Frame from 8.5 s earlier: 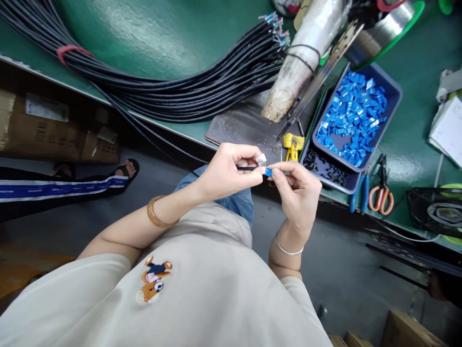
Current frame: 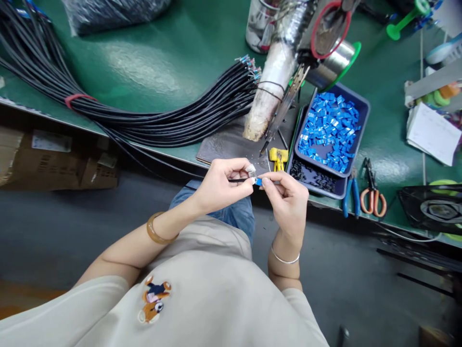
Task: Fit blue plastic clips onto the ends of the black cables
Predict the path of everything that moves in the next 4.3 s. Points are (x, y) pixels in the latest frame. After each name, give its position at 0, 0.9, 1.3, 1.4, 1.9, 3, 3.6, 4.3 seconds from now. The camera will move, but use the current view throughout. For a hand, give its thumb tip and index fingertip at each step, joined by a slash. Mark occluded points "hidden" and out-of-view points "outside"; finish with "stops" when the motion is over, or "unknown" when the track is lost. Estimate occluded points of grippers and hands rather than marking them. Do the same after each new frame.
black cable: (148, 164) (144, 160) (142, 163) (142, 162) (150, 157) (147, 156) (122, 150) (143, 160)
blue plastic clip: (258, 181) (256, 183) (260, 168) (260, 166) (264, 159) (262, 161) (244, 212) (258, 176)
thin silver solder wire: (269, 161) (266, 164) (293, 175) (285, 176) (266, 166) (264, 167) (297, 180) (257, 185)
left hand: (253, 183)/(249, 183) (250, 184)/(244, 188) (253, 169)/(247, 174) (254, 167)/(249, 171) (256, 161)/(252, 167) (254, 163)/(253, 167) (237, 204)/(231, 195) (246, 186)/(244, 187)
right hand: (264, 179)/(258, 179) (261, 180)/(254, 182) (326, 193)/(336, 187) (309, 187)/(317, 182) (267, 173)/(270, 175) (263, 174)/(265, 173) (344, 226)/(344, 217) (265, 182)/(263, 179)

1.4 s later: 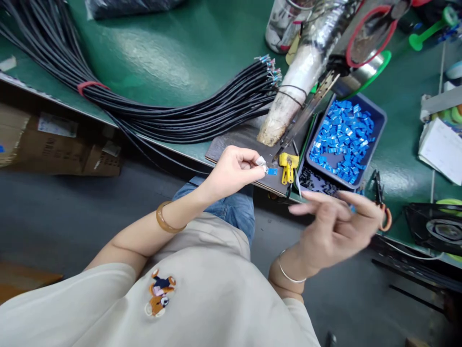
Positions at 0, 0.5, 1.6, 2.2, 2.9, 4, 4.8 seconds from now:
black cable: (153, 158) (162, 154) (159, 152) (137, 146) (155, 156) (152, 154) (154, 150)
blue plastic clip: (272, 172) (277, 165) (274, 166) (255, 219) (269, 182) stops
thin silver solder wire: (298, 185) (277, 173) (276, 173) (313, 191) (267, 190) (261, 185) (269, 178)
left hand: (265, 172)/(260, 176) (268, 166)/(263, 171) (266, 168)/(264, 172) (248, 210)/(243, 200) (256, 191)/(253, 192) (259, 180)/(254, 189) (265, 181)/(259, 186)
right hand: (323, 199)/(333, 195) (278, 179)/(282, 182) (274, 180)/(277, 180) (362, 246)/(363, 237) (275, 189)/(273, 185) (267, 191)/(264, 175) (273, 183)/(270, 174)

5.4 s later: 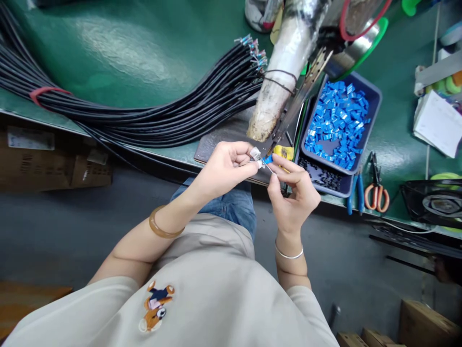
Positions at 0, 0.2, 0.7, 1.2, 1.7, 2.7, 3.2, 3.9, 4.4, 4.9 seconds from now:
black cable: (137, 165) (138, 163) (140, 162) (136, 160) (141, 162) (125, 162) (133, 159) (140, 161) stops
blue plastic clip: (269, 160) (270, 156) (268, 160) (270, 161) (270, 159) (266, 171) (269, 161) stops
thin silver solder wire: (270, 169) (271, 165) (271, 168) (270, 168) (269, 167) (263, 180) (270, 168) (267, 166) hidden hidden
left hand: (263, 168)/(256, 169) (264, 163)/(257, 166) (262, 166)/(257, 169) (264, 164)/(257, 171) (265, 164)/(259, 167) (261, 176)/(253, 180) (263, 166)/(258, 172) (263, 162)/(257, 166) (263, 165)/(257, 170) (266, 169)/(256, 172)

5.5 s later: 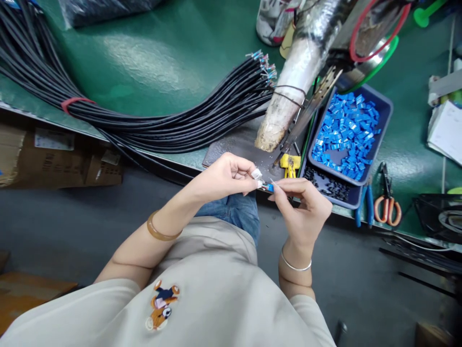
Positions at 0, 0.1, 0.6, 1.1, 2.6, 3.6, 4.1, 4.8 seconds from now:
blue plastic clip: (271, 188) (270, 194) (271, 180) (278, 170) (242, 223) stops
black cable: hidden hidden hidden hidden (245, 122) (250, 113) (246, 119) (239, 120)
thin silver solder wire: hidden hidden hidden (273, 172) hidden (318, 176) (315, 176) (308, 175)
left hand: (263, 189)/(258, 191) (263, 195)/(258, 195) (270, 180)/(263, 188) (271, 170)/(269, 177) (236, 142)/(239, 139) (231, 134)/(233, 134) (231, 170)/(233, 172) (258, 185)/(251, 185)
right hand: (276, 188)/(278, 189) (273, 195)/(274, 198) (276, 188)/(275, 187) (275, 181)/(276, 182) unknown

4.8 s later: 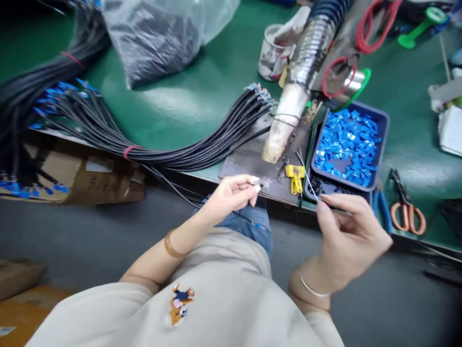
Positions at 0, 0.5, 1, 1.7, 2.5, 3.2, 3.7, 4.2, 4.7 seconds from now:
black cable: (249, 141) (191, 187) (188, 190) (187, 191) (187, 188) (189, 194) (177, 185) (182, 187) (189, 188)
thin silver solder wire: (309, 180) (301, 162) (315, 179) (296, 175) (297, 171) (339, 152) (325, 150) (337, 181) hidden
left hand: (267, 191)/(262, 192) (277, 195)/(272, 202) (254, 175)/(252, 180) (278, 198)/(267, 209) (276, 200)/(269, 206) (265, 227)/(265, 236) (214, 169)/(220, 165) (252, 176)/(247, 168) (276, 192)/(268, 188)
right hand: (318, 201)/(327, 195) (285, 194)/(284, 192) (334, 200)/(331, 201) (304, 199)/(301, 197) (288, 197)/(285, 198) (341, 194)/(342, 192) (327, 193)/(332, 191) (359, 194)/(365, 183) (287, 194)/(286, 191)

